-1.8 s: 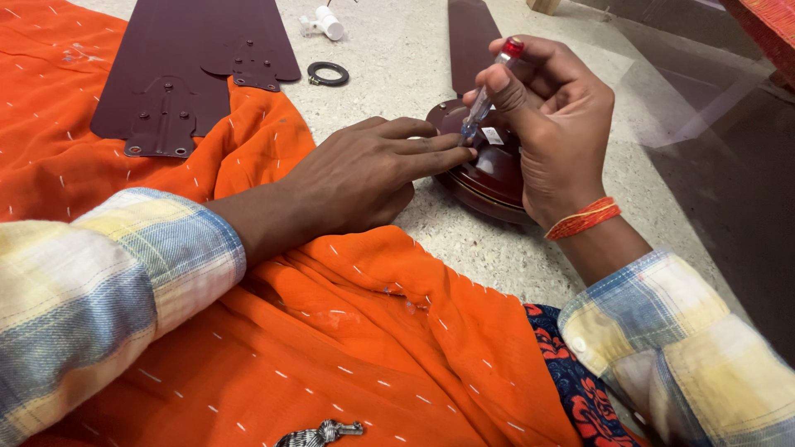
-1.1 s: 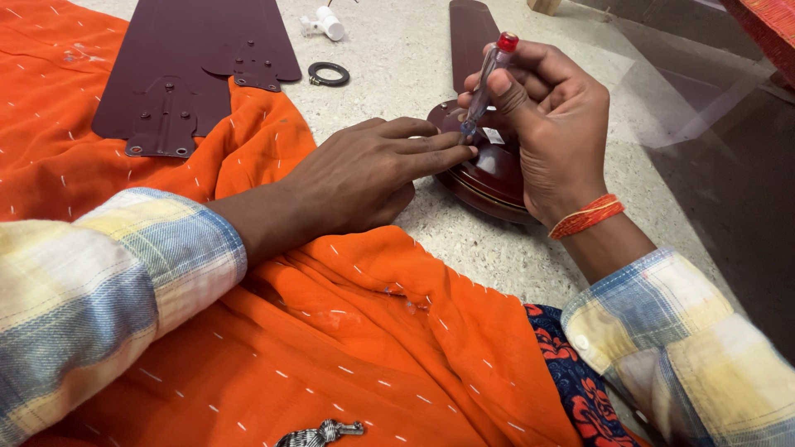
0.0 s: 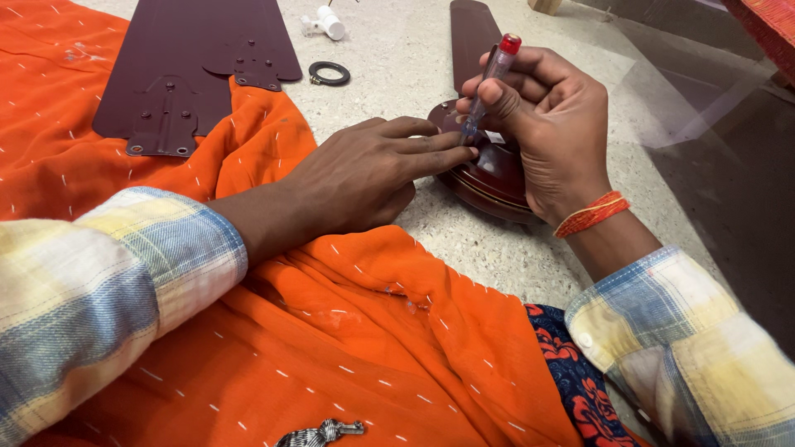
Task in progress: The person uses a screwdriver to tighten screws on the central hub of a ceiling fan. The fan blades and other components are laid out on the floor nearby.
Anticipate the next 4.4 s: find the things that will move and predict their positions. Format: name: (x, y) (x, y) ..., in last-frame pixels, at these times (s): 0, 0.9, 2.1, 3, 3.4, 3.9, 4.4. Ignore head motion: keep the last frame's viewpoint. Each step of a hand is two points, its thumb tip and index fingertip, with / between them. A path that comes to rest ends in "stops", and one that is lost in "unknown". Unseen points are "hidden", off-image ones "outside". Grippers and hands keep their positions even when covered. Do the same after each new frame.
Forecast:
right hand: (482, 85)/(489, 62) (497, 79)/(477, 66) (483, 84)/(487, 75) (470, 93)/(490, 69) (469, 94)/(491, 67) (465, 108)/(478, 88) (486, 83)/(470, 67)

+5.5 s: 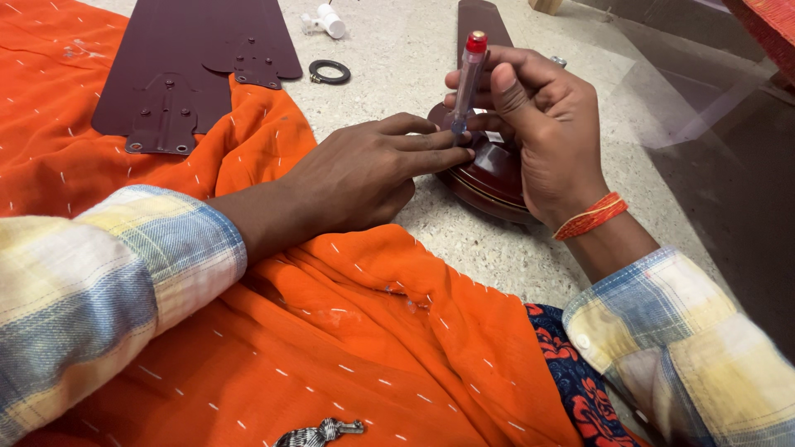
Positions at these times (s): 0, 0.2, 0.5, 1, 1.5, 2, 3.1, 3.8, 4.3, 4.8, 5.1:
right hand: (498, 73)/(474, 58) (490, 74)/(471, 52) (481, 87)/(468, 50) (464, 99)/(467, 66) (468, 95)/(474, 66) (474, 84)/(472, 68) (482, 80)/(473, 51) (463, 97)/(468, 69) (471, 93)/(468, 47) (459, 99)/(463, 70) (484, 81)/(466, 62)

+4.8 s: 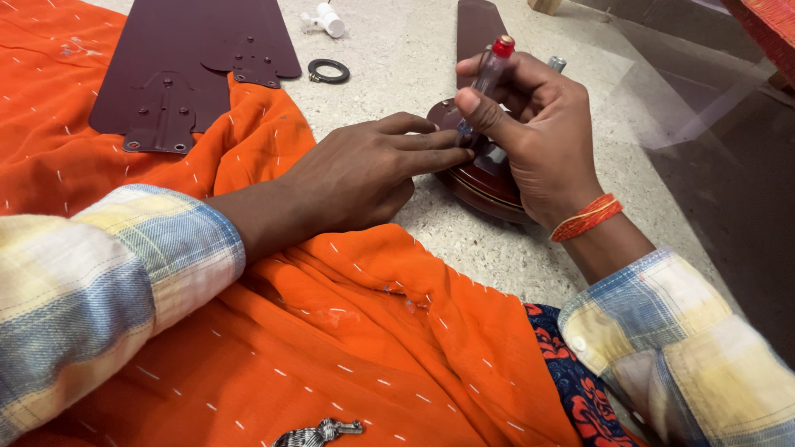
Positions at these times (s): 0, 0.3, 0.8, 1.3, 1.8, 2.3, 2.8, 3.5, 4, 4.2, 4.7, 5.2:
right hand: (460, 99)/(464, 70) (485, 81)/(467, 62) (483, 80)/(464, 70) (473, 88)/(467, 71) (465, 99)/(472, 79) (486, 82)/(463, 68) (478, 83)/(468, 73) (489, 76)/(473, 59) (489, 79)/(473, 73) (495, 70)/(469, 68) (472, 91)/(487, 68) (465, 100)/(476, 73)

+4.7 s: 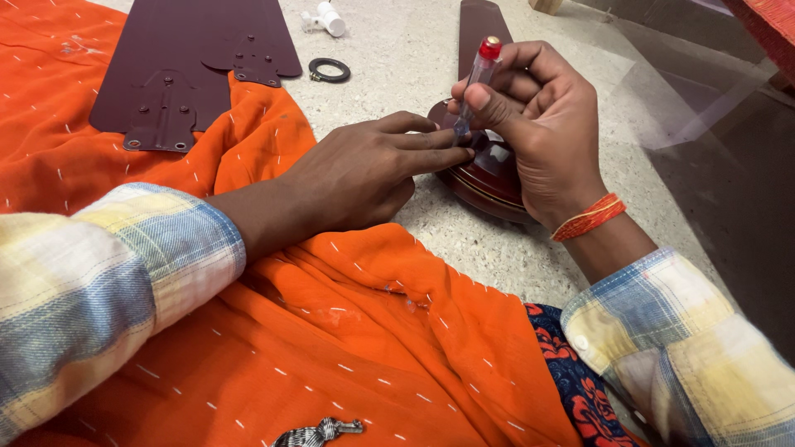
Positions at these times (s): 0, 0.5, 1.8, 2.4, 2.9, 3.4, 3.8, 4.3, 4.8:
right hand: (472, 91)/(488, 67) (465, 99)/(477, 72) (472, 86)/(484, 65) (477, 84)/(479, 55) (477, 87)/(467, 54) (476, 84)/(464, 61) (470, 85)/(470, 65) (468, 87)/(476, 60) (473, 84)/(477, 54)

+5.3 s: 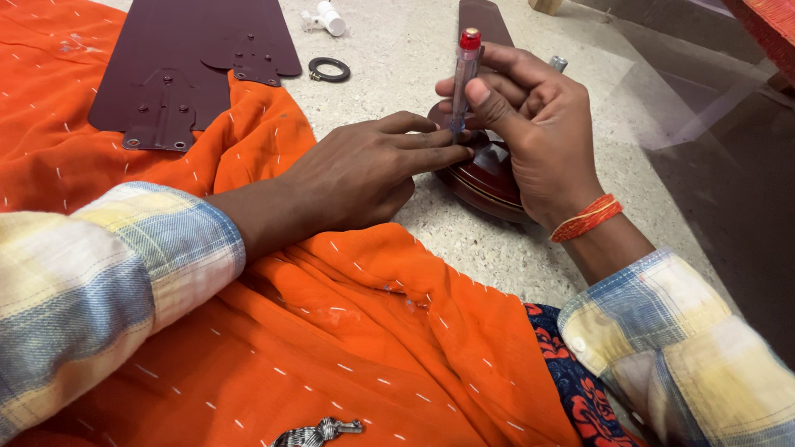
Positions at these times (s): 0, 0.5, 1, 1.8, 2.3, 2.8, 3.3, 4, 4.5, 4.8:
clear tester screwdriver with red cap: (463, 84) (470, 84) (478, 84) (467, 86) (463, 85) (476, 84) (480, 88) (468, 85) stops
right hand: (472, 89)/(471, 50) (467, 85)/(468, 57) (468, 87)/(472, 64) (480, 79)/(476, 50) (473, 81)/(464, 42) (470, 84)/(466, 51) (466, 88)/(474, 67) (476, 87)/(470, 65) (465, 91)/(468, 62) (471, 91)/(468, 55)

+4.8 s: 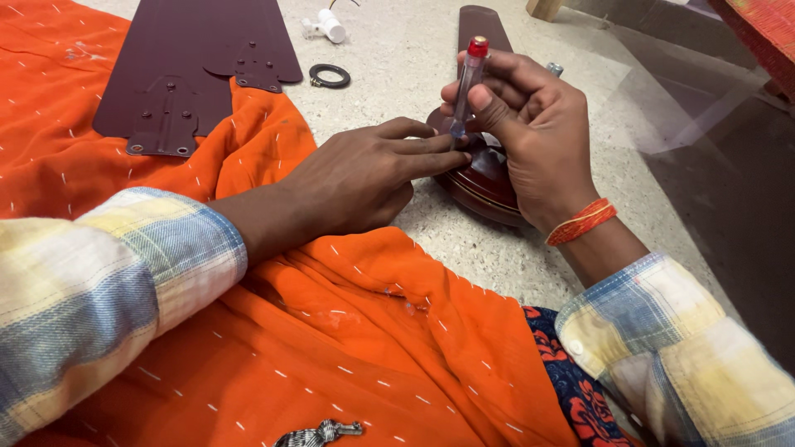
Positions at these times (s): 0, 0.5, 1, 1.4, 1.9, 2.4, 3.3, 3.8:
right hand: (470, 93)/(467, 58) (477, 84)/(468, 58) (471, 86)/(466, 67) (464, 90)/(474, 55) (462, 92)/(473, 59) (481, 72)/(468, 62) (474, 80)/(475, 73) (472, 83)/(471, 70)

